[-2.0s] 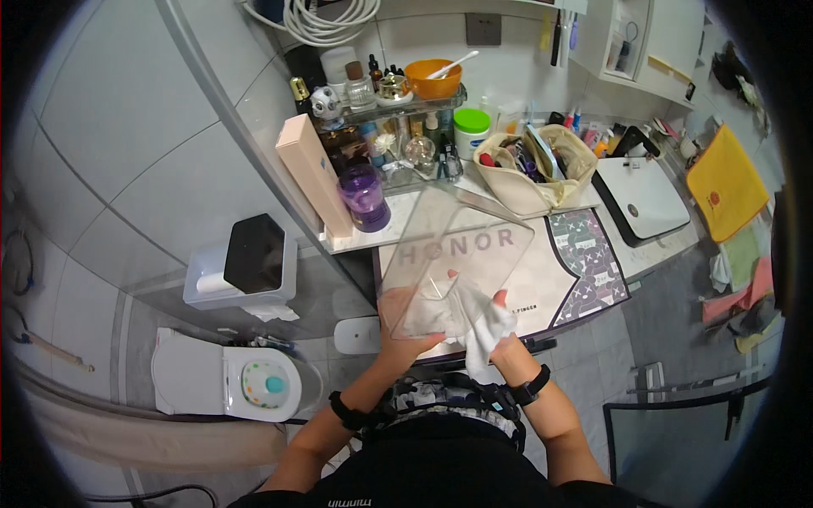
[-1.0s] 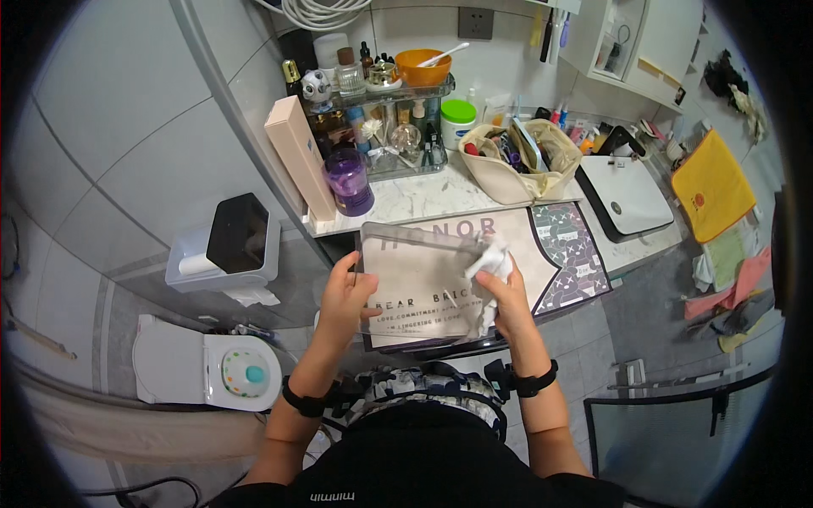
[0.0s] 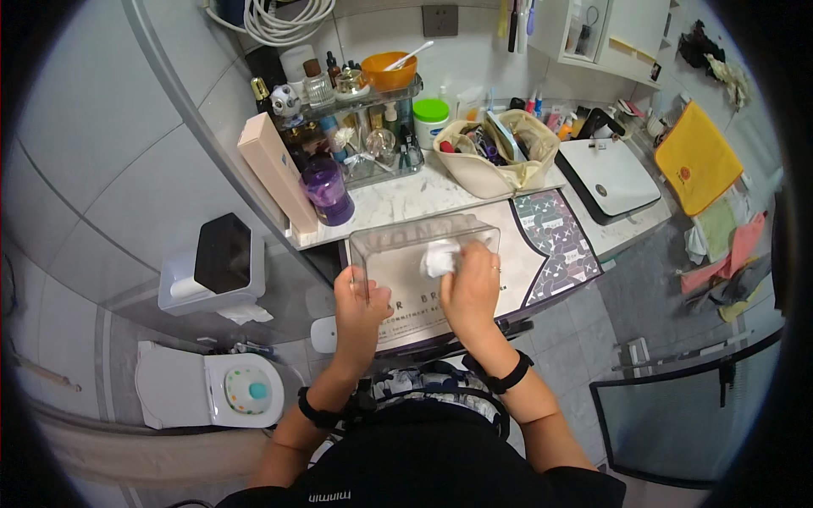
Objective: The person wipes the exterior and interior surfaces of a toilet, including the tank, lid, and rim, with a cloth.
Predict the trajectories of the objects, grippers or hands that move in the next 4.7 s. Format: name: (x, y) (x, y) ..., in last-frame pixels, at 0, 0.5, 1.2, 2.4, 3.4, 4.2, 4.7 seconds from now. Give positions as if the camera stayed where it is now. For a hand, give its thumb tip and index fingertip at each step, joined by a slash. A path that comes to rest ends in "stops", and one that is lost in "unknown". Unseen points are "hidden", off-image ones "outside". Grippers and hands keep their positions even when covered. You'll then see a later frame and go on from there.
clear plastic dispenser cover: (420, 264) (435, 275) (430, 265) (445, 288) (404, 296) (414, 300) (415, 301)
white wiping cloth: (440, 259) (407, 277) (444, 274) (412, 305) (391, 315) (400, 273) (401, 272)
left hand: (381, 282)/(359, 262) (434, 327)/(377, 262) (411, 311)/(375, 268) (433, 349)/(385, 274) (396, 358)/(369, 301) (404, 342)/(364, 295) (398, 340)/(357, 297)
right hand: (452, 269)/(459, 237) (409, 312)/(403, 264) (456, 284)/(455, 262) (417, 323)/(404, 298) (406, 350)/(391, 322) (396, 277)/(392, 242) (400, 279)/(401, 244)

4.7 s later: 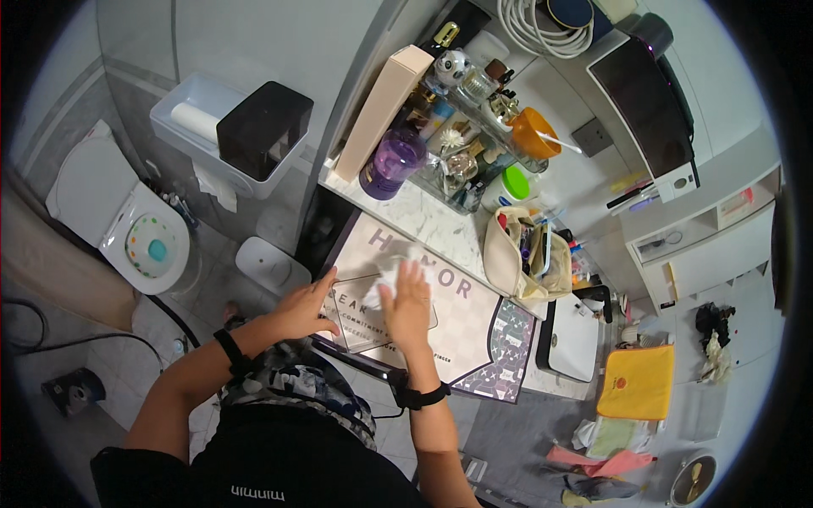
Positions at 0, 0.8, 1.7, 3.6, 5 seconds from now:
white wiping cloth: (387, 279) (421, 299) (380, 292) (424, 307) (416, 327)
left hand: (337, 331)/(332, 265) (340, 329)/(332, 268) (341, 325)/(334, 271) (346, 303)/(354, 301) (391, 386)/(393, 378)
right hand: (383, 285)/(407, 258) (416, 299)/(441, 289) (350, 294)/(359, 260) (417, 335)/(422, 307) (402, 390)/(418, 377)

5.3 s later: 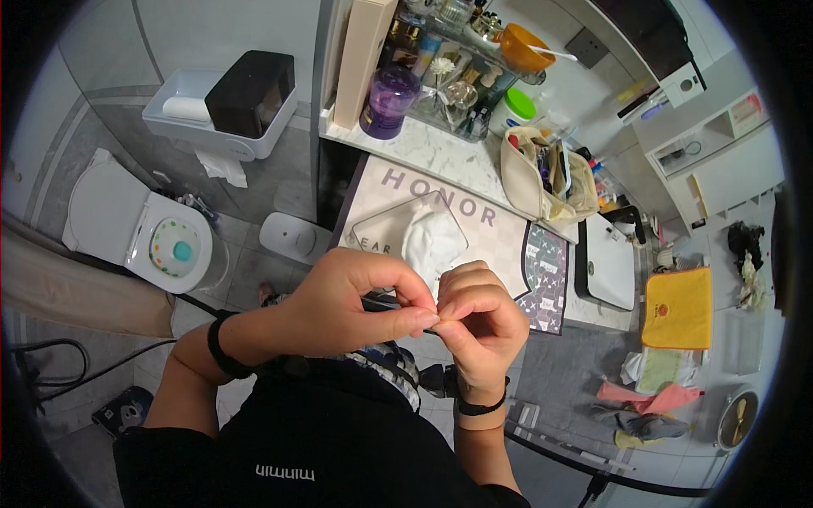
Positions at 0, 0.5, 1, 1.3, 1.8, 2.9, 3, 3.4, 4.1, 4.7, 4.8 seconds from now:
left hand: (417, 321)/(420, 311) (419, 330)/(419, 323) (419, 335)/(418, 328) (420, 334)/(422, 327) (421, 336)/(424, 328) (423, 339)/(423, 333) (423, 341)/(424, 334) (427, 343)/(427, 336) (433, 339)/(430, 333) stops
right hand: (428, 319)/(445, 307) (426, 329)/(443, 317) (426, 333)/(443, 320) (433, 335)/(451, 321) (430, 335)/(448, 323) (433, 341)/(449, 329) (432, 338)/(450, 330) (431, 339)/(449, 334) (437, 339)/(454, 331) stops

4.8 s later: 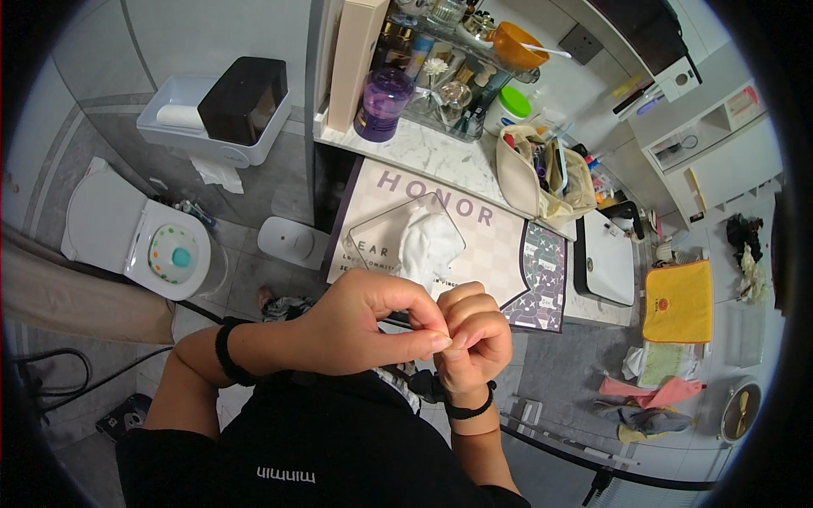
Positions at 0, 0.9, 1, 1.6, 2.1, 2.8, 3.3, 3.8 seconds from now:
clear plastic dispenser cover: (400, 243) (400, 243) (400, 243) (405, 246) (400, 246) (405, 244) (401, 231) (231, 147)
white wiping cloth: (429, 244) (429, 244) (429, 244) (421, 237) (423, 246) (440, 264) (461, 305) (463, 280)
left hand: (430, 342)/(430, 335) (376, 285)/(385, 288) (359, 270)/(369, 277) (355, 268)/(364, 216) (350, 271)/(359, 214) (362, 268)/(362, 218) (396, 280)/(403, 213) (213, 255)/(190, 143)
right hand: (437, 341)/(455, 334) (409, 328)/(401, 326) (404, 327)/(393, 322) (395, 257)/(409, 223) (413, 231)/(437, 201) (426, 284)/(437, 258) (461, 298)/(470, 289) (454, 284)/(462, 271)

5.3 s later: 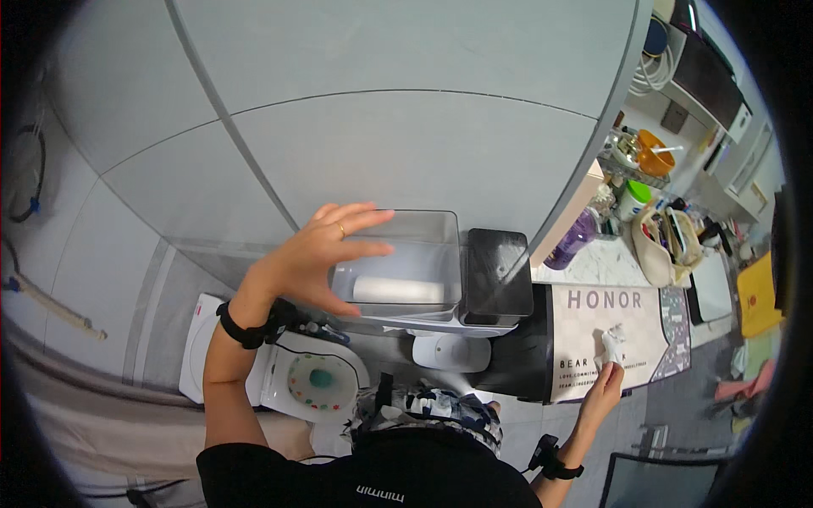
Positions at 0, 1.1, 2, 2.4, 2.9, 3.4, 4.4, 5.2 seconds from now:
white wiping cloth: (612, 345) (606, 360) (606, 360) (606, 360) (606, 360) (606, 360) (504, 342) (466, 342)
left hand: (354, 303)/(392, 249) (364, 295)/(398, 252) (367, 299)/(402, 255) (377, 292)/(390, 235) (363, 283)/(359, 246) (412, 316)/(416, 272) (369, 320)/(358, 273) unknown
right hand: (609, 360)/(608, 361) (465, 361)/(465, 327) (453, 386)/(456, 375) (467, 385)/(468, 377) (473, 383)/(473, 375) (491, 382)/(493, 374) (512, 341)/(525, 335) (468, 350)/(483, 335)

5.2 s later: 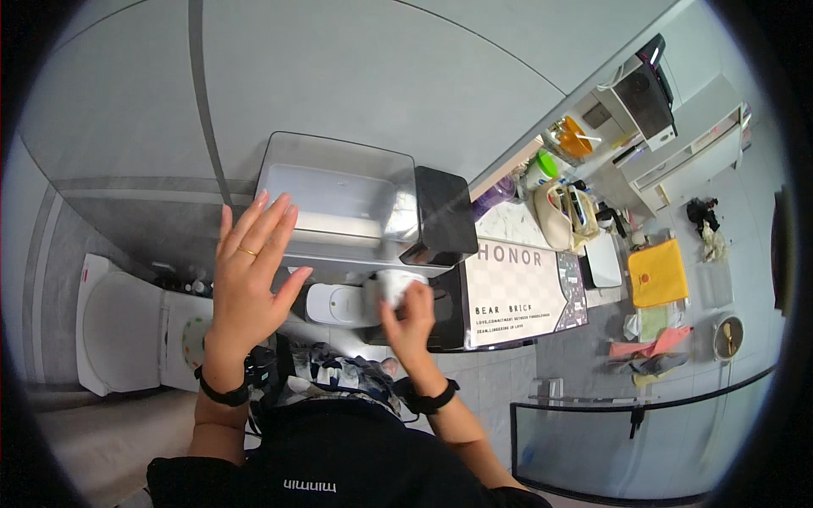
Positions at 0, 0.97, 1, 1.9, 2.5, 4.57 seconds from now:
white wiping cloth: (396, 287) (432, 280) (430, 280) (239, 270) (417, 279) (243, 243)
right hand: (386, 300)/(401, 282) (433, 286)/(446, 279) (433, 285)/(446, 278) (257, 281)/(267, 264) (433, 282)/(443, 272) (426, 291)/(426, 266)

